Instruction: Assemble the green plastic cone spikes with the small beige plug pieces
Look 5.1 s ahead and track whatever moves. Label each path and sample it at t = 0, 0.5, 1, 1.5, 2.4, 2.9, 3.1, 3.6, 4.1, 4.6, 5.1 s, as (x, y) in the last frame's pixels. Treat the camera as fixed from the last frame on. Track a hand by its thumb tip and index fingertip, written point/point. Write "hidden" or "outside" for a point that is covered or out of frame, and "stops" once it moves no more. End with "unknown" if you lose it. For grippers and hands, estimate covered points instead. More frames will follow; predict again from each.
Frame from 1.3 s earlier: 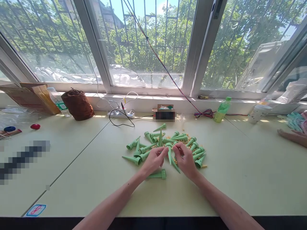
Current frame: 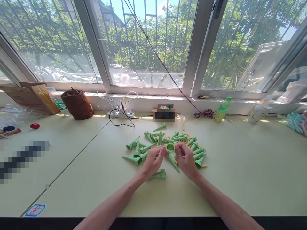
green plastic cone spike: (170, 148) (170, 150) (170, 145) (170, 146) (169, 147) (169, 147) (169, 146) (169, 148) (169, 151) (168, 153) (170, 157)
left hand: (165, 147)/(167, 158) (168, 149)/(165, 159) (172, 157)/(172, 149) (171, 156)/(172, 147) (169, 152)/(171, 146) (168, 152)/(170, 145) (169, 152)/(170, 146) (166, 144)/(165, 159) (168, 145)/(168, 163) (169, 147)/(165, 158) (171, 151)/(165, 156)

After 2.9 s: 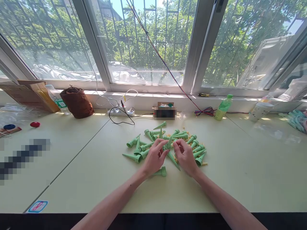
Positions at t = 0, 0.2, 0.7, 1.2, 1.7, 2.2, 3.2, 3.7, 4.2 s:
green plastic cone spike: (169, 144) (169, 144) (170, 145) (169, 148) (168, 151) (170, 155) (170, 152) (170, 150) (170, 149)
left hand: (168, 149)/(170, 143) (169, 150)/(170, 143) (166, 142)/(165, 157) (168, 143)/(169, 161) (169, 145)/(166, 156) (171, 149)/(165, 154) (172, 151)/(167, 149) stops

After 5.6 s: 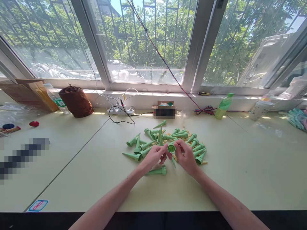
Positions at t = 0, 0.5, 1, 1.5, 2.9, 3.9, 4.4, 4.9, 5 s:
left hand: (168, 144)/(171, 160) (168, 145)/(171, 157) (170, 148)/(171, 148) (171, 152)/(173, 145) (168, 144)/(169, 159) (172, 153)/(173, 148) (170, 150)/(172, 144) (168, 142)/(172, 159) (168, 143)/(171, 159)

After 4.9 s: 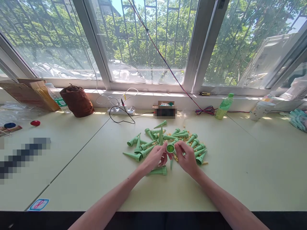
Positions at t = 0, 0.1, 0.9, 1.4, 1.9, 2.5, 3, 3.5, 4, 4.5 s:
green plastic cone spike: (170, 149) (171, 149) (171, 143) (167, 146) (164, 146) (164, 151) stops
left hand: (168, 142)/(172, 159) (169, 143)/(172, 159) (173, 153)/(172, 148) (172, 150)/(171, 144) (171, 148)/(170, 146) (167, 152)/(167, 153) (169, 150)/(166, 151) (168, 149)/(163, 150) stops
right hand: (176, 145)/(176, 152) (176, 145)/(176, 152) (175, 145)/(175, 151) (172, 146)/(172, 148) (170, 149)/(170, 151) (179, 139)/(177, 142) (174, 146)/(175, 149) (176, 157)/(177, 157) (178, 159)/(178, 160) (179, 159)/(181, 162)

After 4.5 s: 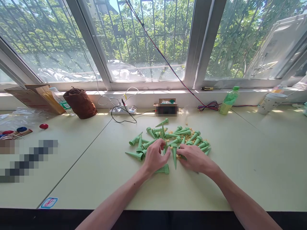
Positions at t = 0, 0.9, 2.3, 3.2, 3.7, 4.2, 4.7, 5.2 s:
left hand: (169, 148)/(165, 149) (172, 151)/(171, 154) (170, 147)/(167, 146) (171, 147)/(165, 153) (161, 138)/(162, 146) (162, 138)/(164, 146) (165, 137)/(166, 146) (165, 139)/(164, 148)
right hand: (181, 157)/(183, 160) (172, 153)/(169, 155) (175, 141)/(173, 142) (176, 141)/(172, 141) (176, 141)/(172, 141) (175, 142)/(171, 142) (173, 146)/(169, 145) (172, 146)/(169, 146)

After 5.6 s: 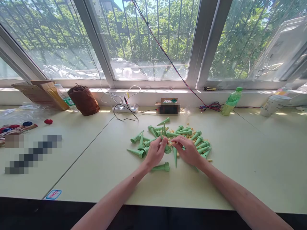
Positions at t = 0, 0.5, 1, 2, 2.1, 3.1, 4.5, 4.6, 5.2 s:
green plastic cone spike: (166, 147) (166, 143) stops
left hand: (167, 138)/(168, 144) (173, 141)/(170, 143) stops

